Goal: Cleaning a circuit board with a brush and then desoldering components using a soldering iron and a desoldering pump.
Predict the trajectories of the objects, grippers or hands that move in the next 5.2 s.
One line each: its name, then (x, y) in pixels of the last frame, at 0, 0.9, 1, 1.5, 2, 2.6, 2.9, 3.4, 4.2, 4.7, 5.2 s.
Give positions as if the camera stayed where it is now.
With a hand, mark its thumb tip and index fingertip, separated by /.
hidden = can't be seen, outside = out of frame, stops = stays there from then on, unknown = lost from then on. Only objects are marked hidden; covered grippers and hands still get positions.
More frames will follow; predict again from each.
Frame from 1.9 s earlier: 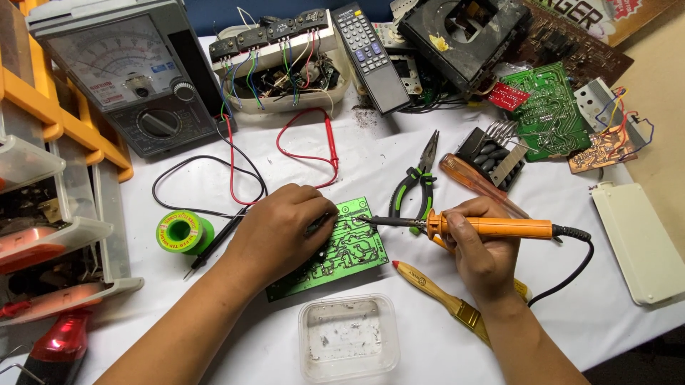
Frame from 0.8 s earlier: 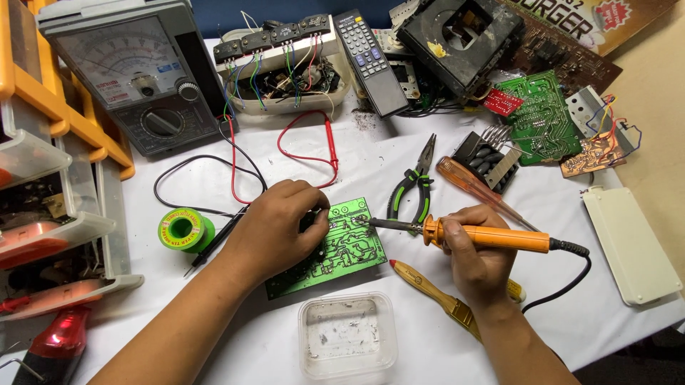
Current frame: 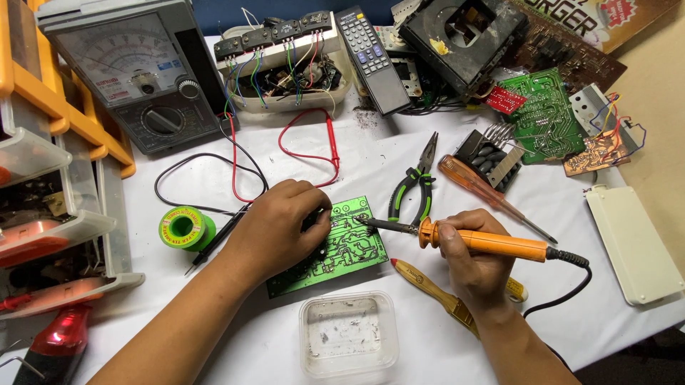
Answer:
orange soldering iron: (464, 237) (460, 251) (459, 251) (459, 251) (458, 251) (458, 251) (459, 251) (477, 243) (494, 226) (451, 239) (445, 241)
thin solder wire: (341, 214) (343, 214) (343, 215) (344, 215) (345, 215) (345, 215) (342, 204) (328, 188) (321, 207) (324, 218) (324, 221)
left hand: (327, 214)/(327, 212) (330, 216)/(327, 214) (331, 216)/(328, 213) (332, 219)/(331, 213) (333, 221)/(332, 213) (333, 220)/(334, 213) (328, 208)/(330, 201) (316, 193)/(316, 191) (305, 208)/(300, 209) (306, 219)/(302, 219) (309, 220)/(305, 221)
right hand: (447, 226)/(442, 225) (438, 236)/(437, 235) (438, 235)/(437, 234) (439, 235)/(437, 234) (440, 236)/(438, 235) (441, 236)/(438, 235) (442, 235)/(439, 234) (461, 230)/(457, 230) (478, 213)/(476, 221) (434, 226)/(434, 234) (427, 230)/(428, 235)

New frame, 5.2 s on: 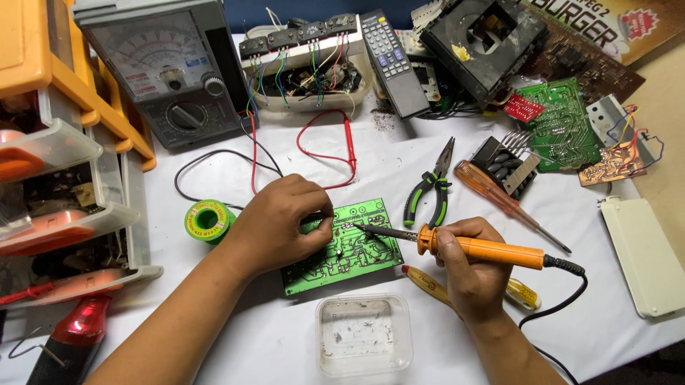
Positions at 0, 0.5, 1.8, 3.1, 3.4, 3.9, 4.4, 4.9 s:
thin solder wire: (342, 220) (342, 221) (343, 207) (338, 217) (341, 218) (343, 219) (339, 209) (333, 203)
left hand: (327, 219)/(324, 220) (328, 220)/(325, 222) (329, 207)/(329, 206) (326, 210)/(325, 211) (330, 213)/(327, 214) (333, 215)/(329, 214) (328, 205)/(327, 206) (319, 202)/(321, 201)

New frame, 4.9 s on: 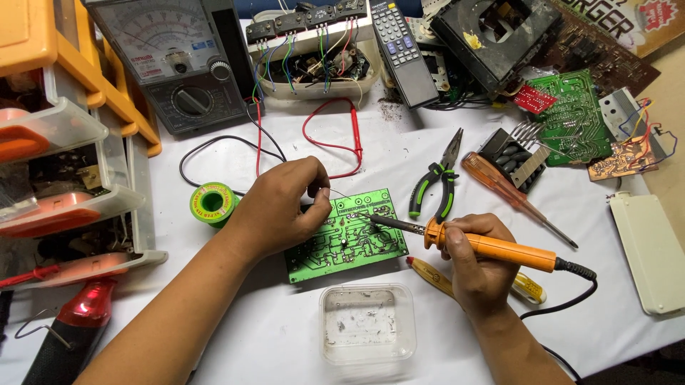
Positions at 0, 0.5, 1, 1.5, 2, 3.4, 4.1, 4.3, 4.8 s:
thin solder wire: (338, 192) (343, 209) (344, 211) (344, 210) (345, 210) (339, 187) (335, 184) (335, 201) (341, 209)
left hand: (325, 191)/(326, 190) (331, 204)/(331, 202) (334, 206)/(331, 204) (335, 207)/(330, 207) (335, 208)/(330, 207) (326, 190)/(319, 190) (321, 188)/(314, 186) (320, 200)/(316, 199) (323, 207)/(321, 207)

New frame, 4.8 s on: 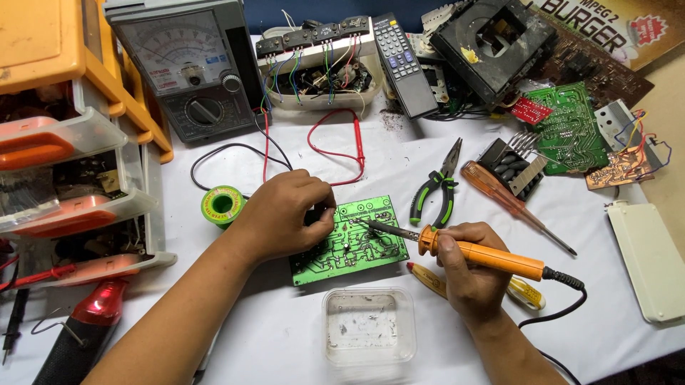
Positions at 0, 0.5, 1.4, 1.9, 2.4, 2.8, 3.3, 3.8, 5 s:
orange soldering iron: (461, 249) (454, 251) (454, 250) (455, 250) (454, 249) (454, 249) (455, 249) (454, 249) (467, 234)
thin solder wire: (344, 215) (342, 216) (343, 216) (343, 216) (344, 216) (345, 217) (346, 204) (340, 187) (328, 216)
left hand: (326, 212)/(325, 213) (326, 212)/(324, 214) (328, 212)/(326, 214) (328, 212)/(327, 214) (335, 213)/(332, 213) (338, 215)/(333, 215) (336, 204)/(331, 202) (326, 189)/(326, 188) (315, 220)/(314, 220)
right hand: (445, 239)/(444, 237) (439, 241)/(437, 240) (438, 240)/(436, 239) (438, 240)/(437, 239) (442, 238)/(435, 235) (442, 239)/(435, 236) (444, 238)/(436, 234) (443, 240)/(436, 237) (456, 224)/(447, 222)

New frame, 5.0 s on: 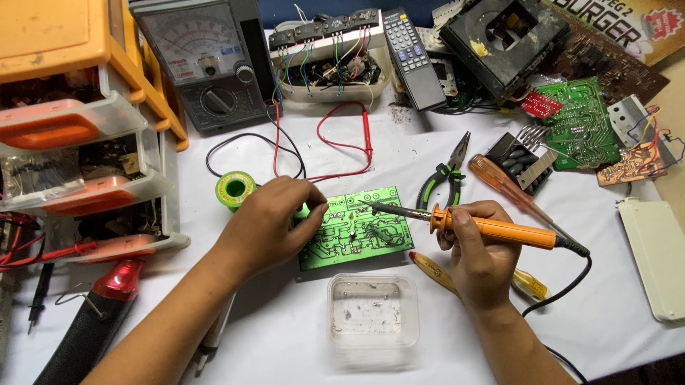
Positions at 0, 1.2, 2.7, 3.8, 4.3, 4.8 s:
orange soldering iron: (471, 225) (460, 202) (440, 207) stops
thin solder wire: (335, 204) (321, 207) (328, 212) (331, 212) (332, 214) (330, 207)
right hand: (461, 214)/(451, 213) (449, 188)/(447, 196) (424, 197)/(422, 204) stops

